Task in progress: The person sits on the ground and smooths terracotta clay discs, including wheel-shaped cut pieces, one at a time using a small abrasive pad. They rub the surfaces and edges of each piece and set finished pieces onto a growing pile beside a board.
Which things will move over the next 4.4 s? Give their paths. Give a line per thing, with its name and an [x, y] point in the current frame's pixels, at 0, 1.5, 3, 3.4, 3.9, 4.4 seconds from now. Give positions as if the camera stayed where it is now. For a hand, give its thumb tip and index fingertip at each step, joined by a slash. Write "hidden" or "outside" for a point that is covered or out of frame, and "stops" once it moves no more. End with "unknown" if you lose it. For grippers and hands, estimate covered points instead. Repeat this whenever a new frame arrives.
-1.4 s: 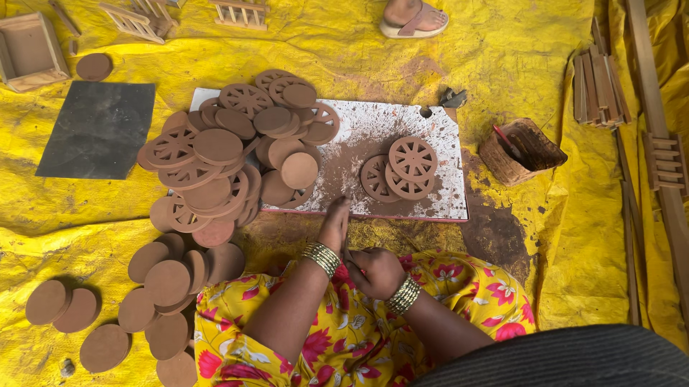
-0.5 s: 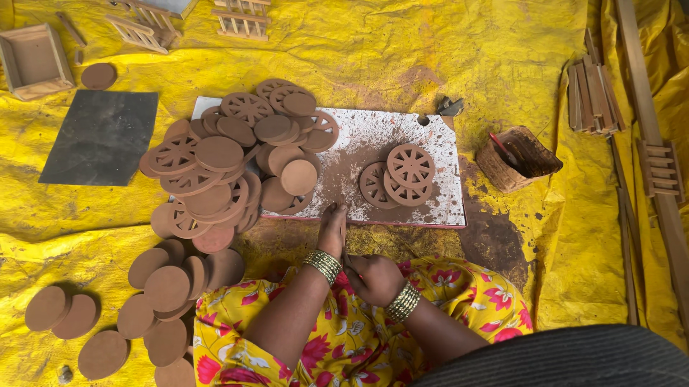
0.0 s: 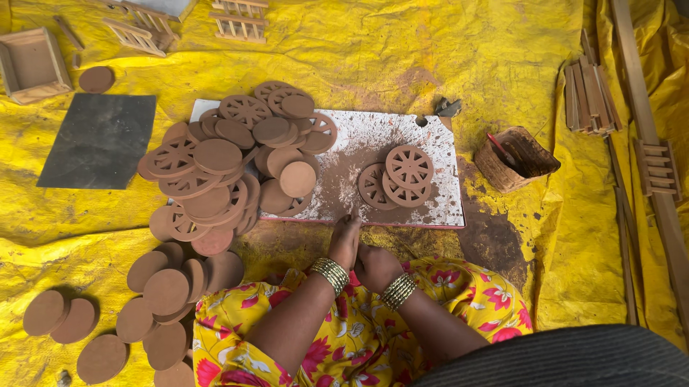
left hand: [356, 219]/[357, 215] [358, 213]/[359, 212] [349, 210]/[352, 208] [344, 212]/[345, 212] stops
right hand: [355, 262]/[358, 259] [354, 269]/[358, 268] [358, 254]/[351, 235] [353, 254]/[345, 240] stops

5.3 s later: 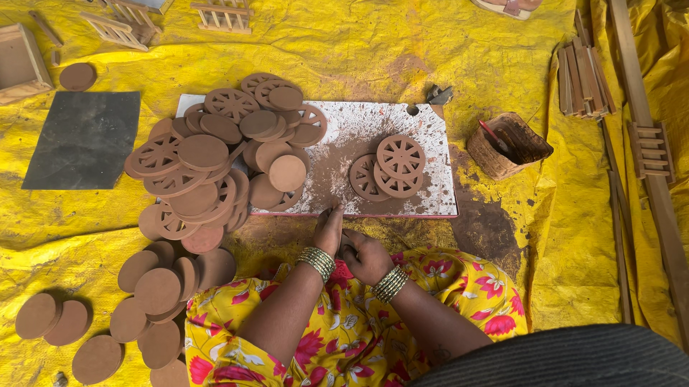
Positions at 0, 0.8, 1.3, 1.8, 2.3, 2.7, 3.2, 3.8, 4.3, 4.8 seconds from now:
spoked terracotta wheel: [340, 228] [331, 218] [329, 216] [335, 222] [350, 242] [321, 209] [342, 225] [340, 225] [330, 220] [330, 221]
small dark abrasive pad: hidden [337, 239] [335, 244] [341, 225] [368, 216] [353, 229] [358, 217] [360, 227] [341, 235] [341, 231]
left hand: [339, 206]/[339, 207] [325, 201]/[330, 192] [323, 203]/[331, 196] [333, 218]/[338, 200] [345, 223]/[355, 216] [321, 198]/[297, 191] [321, 204]/[346, 206] [324, 206]/[338, 204] [319, 203]/[331, 200] [326, 205]/[335, 201]
right hand: [347, 250]/[339, 232] [346, 257]/[338, 234] [345, 253]/[332, 233] [351, 246]/[345, 225] [357, 228]/[356, 209] [360, 234]/[355, 218] [352, 234]/[351, 208] [360, 234]/[355, 215] [349, 255]/[336, 230] [357, 240]/[344, 220]

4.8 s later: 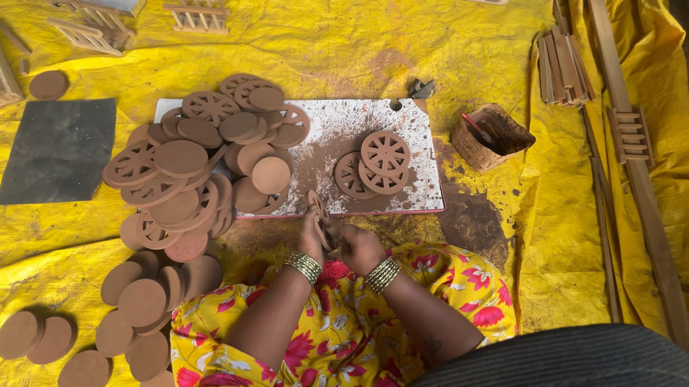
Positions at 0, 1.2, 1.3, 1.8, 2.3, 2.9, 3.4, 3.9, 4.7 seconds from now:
spoked terracotta wheel: [320, 220] [304, 214] [314, 215] [342, 229] [345, 229] [339, 236] [335, 207] [367, 173] [367, 173]
small dark abrasive pad: [331, 230] [316, 239] [321, 235] [351, 214] hidden hidden [360, 227] [357, 205] [345, 215]
left hand: [314, 205]/[324, 200] [289, 199]/[305, 196] [297, 200]/[311, 197] [329, 214]/[332, 197] [332, 211]/[349, 208] [335, 210]/[339, 206] [330, 199]/[291, 196] [288, 187]/[279, 188] [274, 190]/[278, 194]
right hand: [347, 239]/[332, 219] [328, 254]/[315, 229] [330, 253]/[319, 228] [344, 227]/[343, 216] [352, 229]/[355, 207] [345, 237]/[340, 223] [356, 218]/[355, 209] [365, 205]/[362, 198] [346, 212]/[343, 201]

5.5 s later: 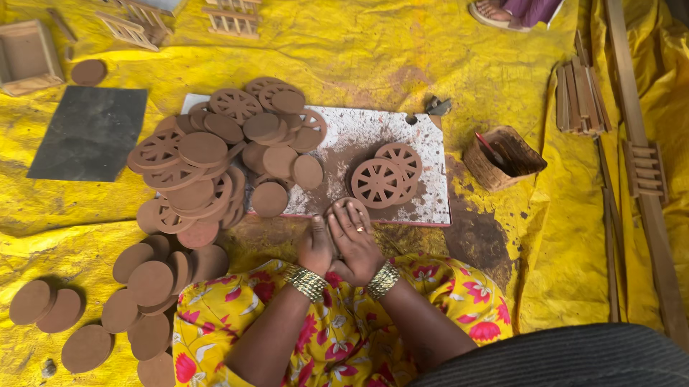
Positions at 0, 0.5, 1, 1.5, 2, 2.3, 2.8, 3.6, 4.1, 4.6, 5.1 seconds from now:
spoked terracotta wheel: [347, 218] [348, 215] [375, 242] [372, 238] [364, 256] [365, 249] [360, 251] [361, 255] [364, 249] [349, 241] [340, 207]
small dark abrasive pad: [372, 209] [388, 199] [394, 213] [384, 216] [361, 220] [372, 217] [372, 213] [364, 222] [376, 218] [358, 218] [344, 242]
left hand: [315, 215]/[331, 212] [349, 225]/[345, 220] [375, 257]/[369, 248] [372, 255]/[366, 244] [366, 268]/[371, 264] [363, 273]/[375, 254] [359, 268]/[368, 247] [373, 275]/[380, 250] [363, 263]/[374, 244] [347, 232]/[352, 214] [324, 207]/[328, 199]
right hand: [327, 262]/[334, 212] [378, 204]/[394, 181] [409, 194]/[394, 202] [393, 200]/[380, 203] [360, 220]/[359, 220] [377, 203]/[369, 208] [375, 205]/[366, 212] [372, 215]/[361, 224] [388, 195]/[371, 204] [368, 204]/[363, 197] [362, 208]/[367, 205]

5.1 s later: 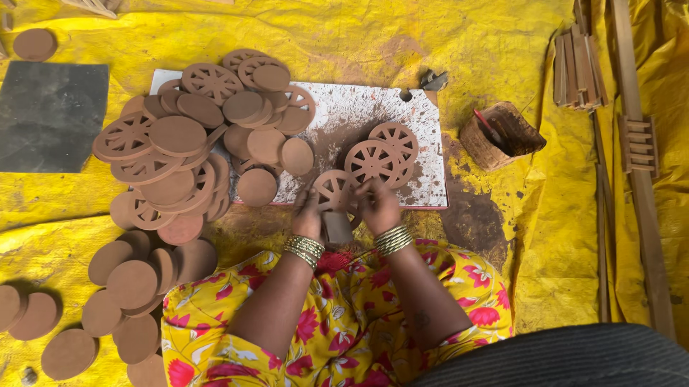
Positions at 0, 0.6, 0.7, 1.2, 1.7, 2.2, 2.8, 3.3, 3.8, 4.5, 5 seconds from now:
spoked terracotta wheel: [334, 193] [324, 200] [327, 203] [329, 211] [326, 211] [323, 211] [324, 211] [325, 206] [324, 210] stops
small dark abrasive pad: [337, 227] [344, 245] [343, 240] [336, 217] [332, 217] [330, 220] [330, 215] [328, 222] [324, 228] stops
left hand: [314, 191]/[319, 182] [313, 184]/[309, 175] [316, 185]/[311, 176] [327, 184]/[337, 185] [315, 184]/[335, 187] [314, 185]/[330, 192] [312, 184]/[327, 185] [308, 182]/[328, 185] [307, 185]/[323, 188] [319, 189]/[325, 188] [316, 190]/[319, 189]
right hand: [355, 191]/[360, 188] [344, 249]/[346, 224] [345, 260]/[345, 234] [344, 222]/[345, 206] [328, 220]/[331, 188] [324, 217]/[328, 188] [329, 214]/[327, 193] [326, 235]/[331, 210] [322, 238]/[327, 216] [326, 233]/[336, 221] [323, 231]/[334, 218]

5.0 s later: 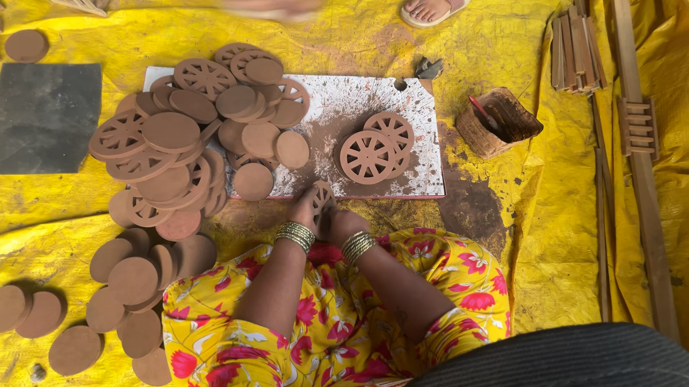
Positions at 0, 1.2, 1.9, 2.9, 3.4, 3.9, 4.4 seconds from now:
right hand: [323, 224]/[333, 211] [321, 234]/[324, 203] [321, 230]/[324, 202] [322, 244]/[326, 216] [319, 243]/[325, 221] [324, 253]/[326, 218] [327, 252]/[327, 222]

